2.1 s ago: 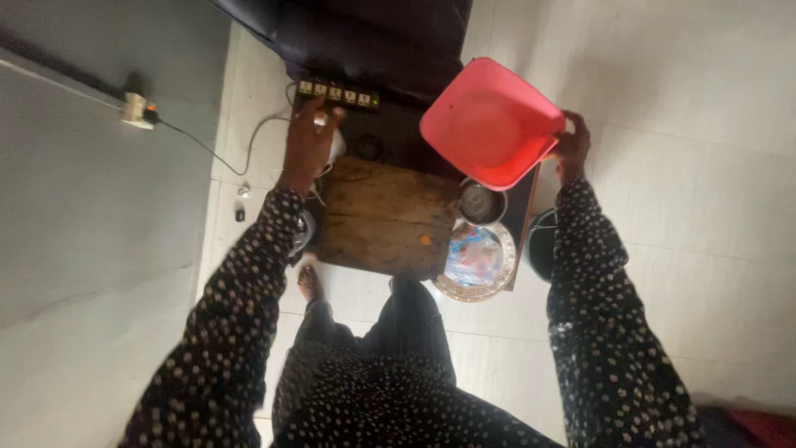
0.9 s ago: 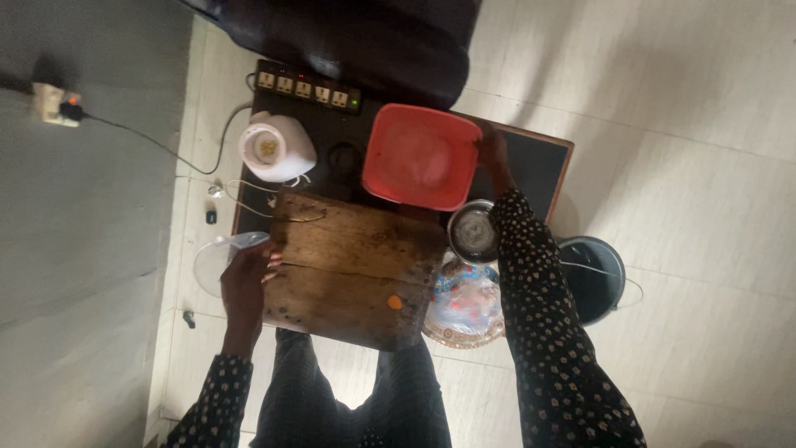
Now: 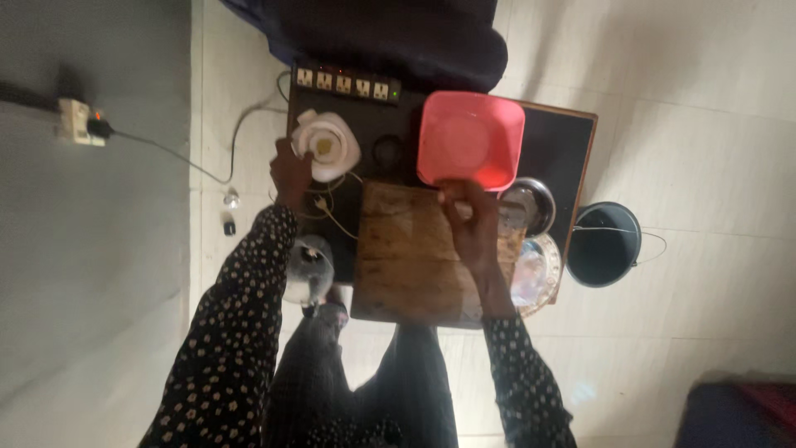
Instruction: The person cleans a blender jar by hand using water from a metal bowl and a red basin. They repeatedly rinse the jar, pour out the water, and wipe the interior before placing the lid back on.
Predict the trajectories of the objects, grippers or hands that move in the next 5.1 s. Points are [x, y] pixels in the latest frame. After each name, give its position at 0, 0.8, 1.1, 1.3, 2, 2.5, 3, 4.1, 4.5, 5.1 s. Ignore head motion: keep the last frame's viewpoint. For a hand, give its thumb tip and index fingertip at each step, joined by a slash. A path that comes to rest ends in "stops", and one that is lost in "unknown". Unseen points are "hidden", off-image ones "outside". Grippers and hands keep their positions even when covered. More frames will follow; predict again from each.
white blender base: [326, 146] [294, 144] [279, 127] [366, 193] [425, 298] [430, 290] [449, 310] [410, 300] stops
clear blender jar: [308, 268] [308, 268] [308, 268] [308, 268] [308, 268] [308, 268] [308, 268] [308, 268] [288, 262] [299, 226]
left hand: [310, 153]/[289, 135] [271, 155]/[255, 129] [235, 143]/[216, 98] [328, 212]/[326, 164] [437, 306]/[466, 295] [424, 324]/[409, 294] [443, 355]/[434, 295] [292, 329]/[275, 317] [291, 306]/[276, 303] [266, 283]/[251, 269]
right hand: [440, 192]/[440, 179] [330, 144]/[344, 120] [340, 128]/[343, 111] [432, 201]/[421, 180] [443, 316]/[437, 291] [451, 323]/[453, 254] [435, 336]/[484, 299] [455, 318]/[459, 281] [589, 397]/[567, 384] [507, 423]/[504, 415]

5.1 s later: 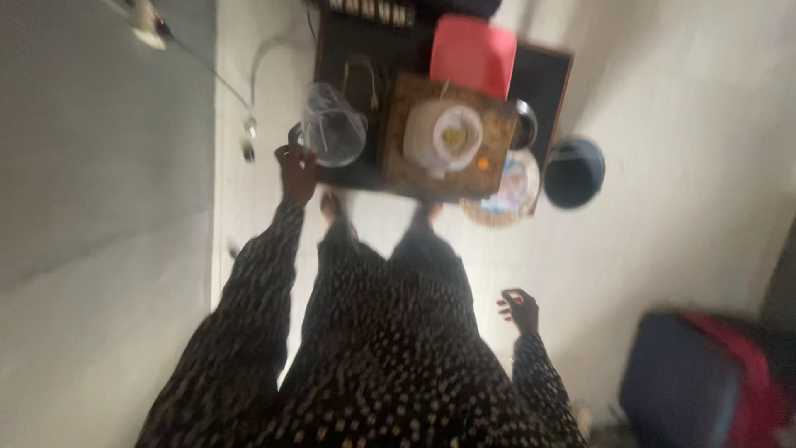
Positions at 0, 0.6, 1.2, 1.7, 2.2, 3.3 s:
clear blender jar: [332, 126] [445, 99] [444, 91] [533, 113] [579, 125] [501, 20]
left hand: [314, 147]/[301, 140] [389, 31]/[365, 90] [398, 44]/[395, 96] [503, 53]/[483, 108] [554, 98]/[533, 130] outside
right hand: [501, 286]/[499, 283] [531, 175]/[549, 141] [562, 195]/[560, 176] [547, 207]/[588, 122] [546, 199]/[627, 109] [543, 270]/[540, 263]

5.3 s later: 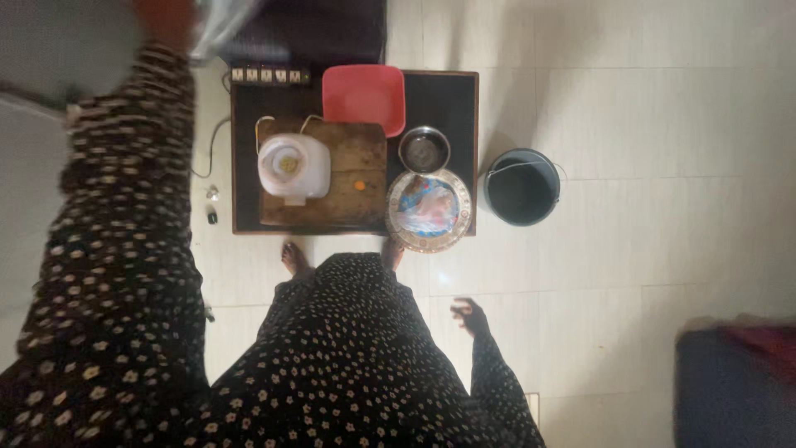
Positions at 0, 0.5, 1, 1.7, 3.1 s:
white blender base: [294, 167] [294, 167] [294, 167] [294, 167] [231, 96]
clear blender jar: hidden [199, 95] [153, 114] [201, 174] [189, 170]
right hand: [448, 305]/[452, 296] [365, 188]/[379, 169] [304, 188]/[310, 178] [309, 181]/[316, 152] [215, 107]/[186, 56]

